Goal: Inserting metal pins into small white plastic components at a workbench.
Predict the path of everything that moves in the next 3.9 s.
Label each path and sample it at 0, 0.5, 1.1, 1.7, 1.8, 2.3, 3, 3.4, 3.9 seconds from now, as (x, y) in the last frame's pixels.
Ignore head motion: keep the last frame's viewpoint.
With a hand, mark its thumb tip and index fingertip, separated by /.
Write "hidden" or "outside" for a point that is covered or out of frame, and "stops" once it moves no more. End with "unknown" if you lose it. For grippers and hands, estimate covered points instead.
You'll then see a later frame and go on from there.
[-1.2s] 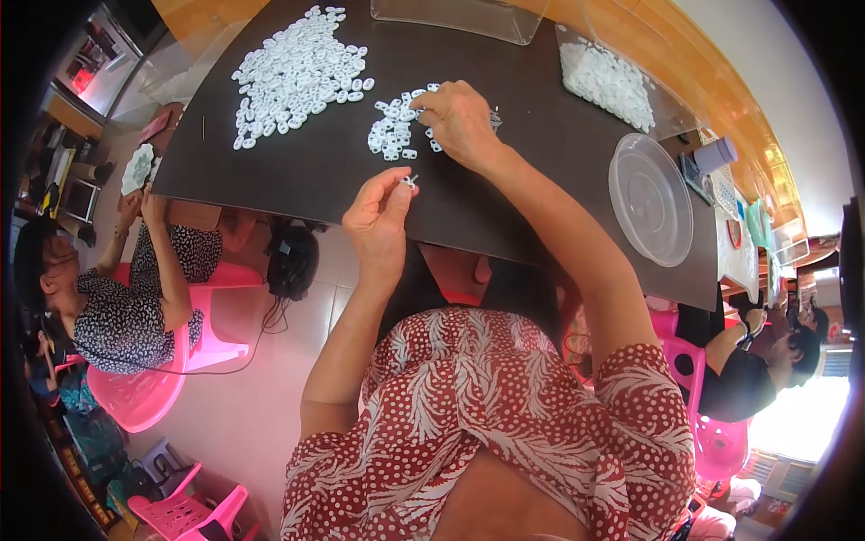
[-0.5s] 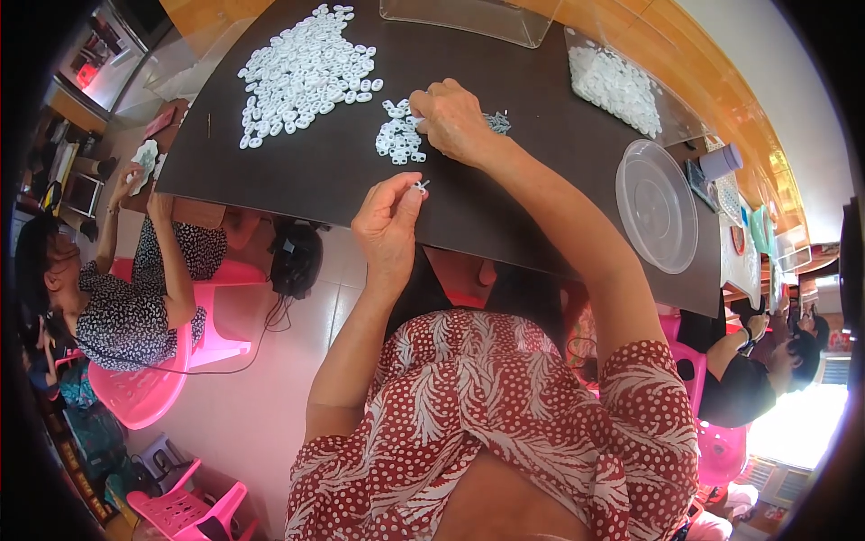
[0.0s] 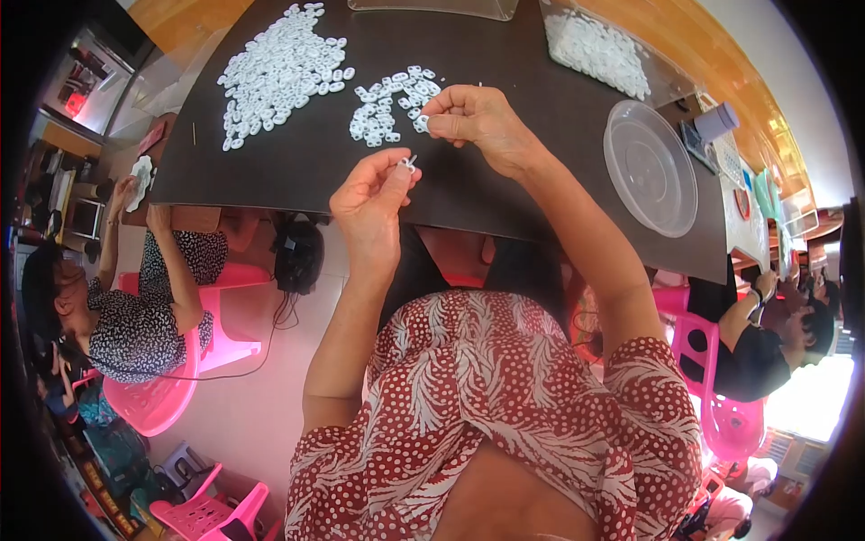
small white plastic piece with metal pins: (408, 164) (437, 165) (449, 166) (455, 166) (455, 165) (464, 174) (471, 174) (470, 174) (465, 179)
small white two-hole plastic cap: (422, 123) (454, 146) (461, 150) (461, 158) (461, 158) (466, 164) stops
left hand: (404, 165)/(403, 151) (437, 169)/(435, 152) (446, 169)/(444, 154) (458, 169)/(454, 148) (458, 169)/(454, 148) (456, 163)/(455, 149) (464, 169)/(465, 147) (461, 170)/(459, 149) (456, 171)/(455, 157)
right hand: (429, 123)/(426, 115) (464, 145)/(452, 137) (469, 153)/(465, 143) (473, 162)/(469, 154) (474, 162)/(470, 154) (469, 183)/(468, 163) (476, 184)/(482, 157) (473, 184)/(481, 158) (469, 186)/(478, 161)

